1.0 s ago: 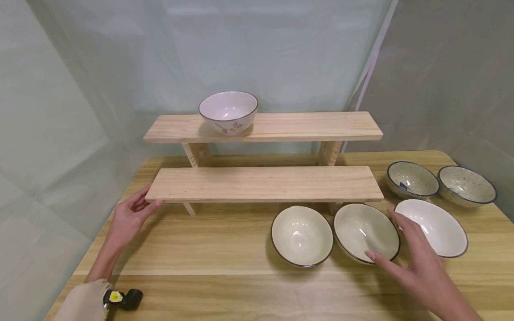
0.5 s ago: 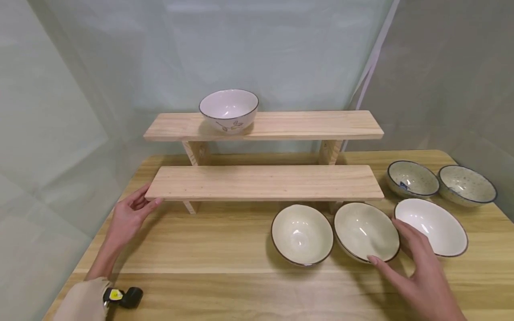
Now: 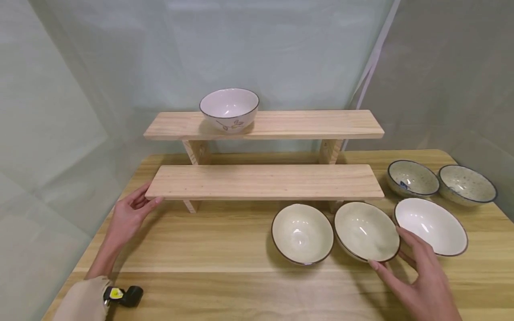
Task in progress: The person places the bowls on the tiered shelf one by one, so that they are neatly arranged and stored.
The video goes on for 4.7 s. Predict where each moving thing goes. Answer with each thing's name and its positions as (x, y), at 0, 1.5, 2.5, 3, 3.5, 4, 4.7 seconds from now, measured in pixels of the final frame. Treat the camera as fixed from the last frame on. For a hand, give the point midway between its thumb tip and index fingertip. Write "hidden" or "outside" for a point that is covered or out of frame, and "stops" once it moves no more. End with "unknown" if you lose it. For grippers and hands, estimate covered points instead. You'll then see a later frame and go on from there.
right hand: (376, 248) (366, 237) stops

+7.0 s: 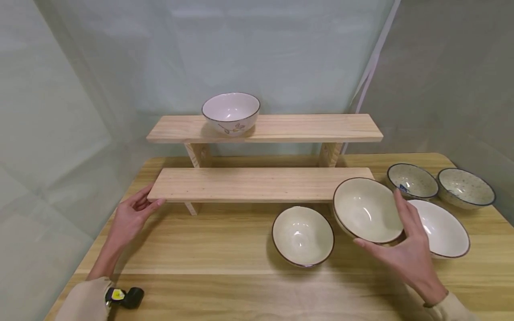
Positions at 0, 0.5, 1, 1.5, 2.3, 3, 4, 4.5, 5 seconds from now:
cream bowl with brown rim: (369, 211) (360, 200) (355, 191) (348, 184) (338, 173) (332, 164) (320, 149) (316, 142) (312, 137)
right hand: (370, 219) (361, 206) (356, 195) (346, 187) (340, 177) (334, 167) (322, 151) (317, 143) (312, 137)

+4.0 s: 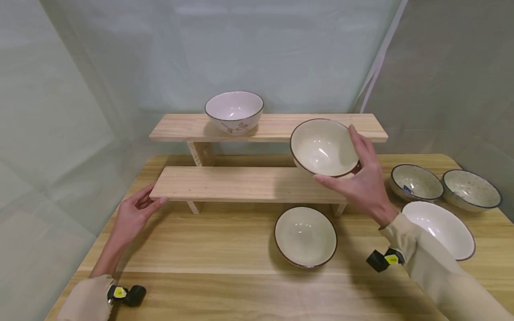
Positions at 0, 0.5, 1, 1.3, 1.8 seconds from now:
cream bowl with brown rim: (324, 149) (320, 142) (317, 137) (314, 134) (310, 128)
right hand: (327, 151) (322, 143) (317, 137) (315, 133) (311, 128)

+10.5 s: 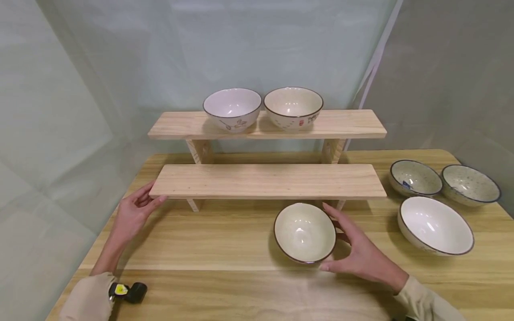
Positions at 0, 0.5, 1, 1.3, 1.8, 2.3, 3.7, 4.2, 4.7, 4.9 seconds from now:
cream bowl with brown rim: (304, 233) (304, 233) (305, 233) (305, 233) (305, 233) (304, 233) (313, 220) (319, 210) (329, 198) (335, 188)
right hand: (313, 235) (308, 235) (307, 234) (306, 234) (306, 234) (305, 235) (317, 224) (324, 215) (335, 202) (341, 193)

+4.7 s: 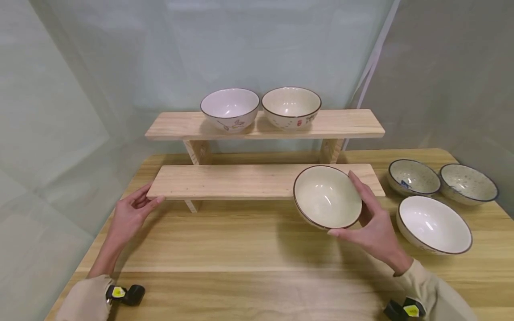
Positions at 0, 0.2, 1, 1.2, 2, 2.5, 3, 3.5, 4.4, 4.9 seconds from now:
cream bowl with brown rim: (328, 198) (334, 188) (342, 169) (345, 166) (353, 151) (357, 142) (360, 136) (360, 130) (361, 120) (361, 116)
right hand: (333, 202) (340, 193) (348, 175) (350, 171) (359, 156) (364, 147) (367, 140) (367, 133) (367, 121) (367, 115)

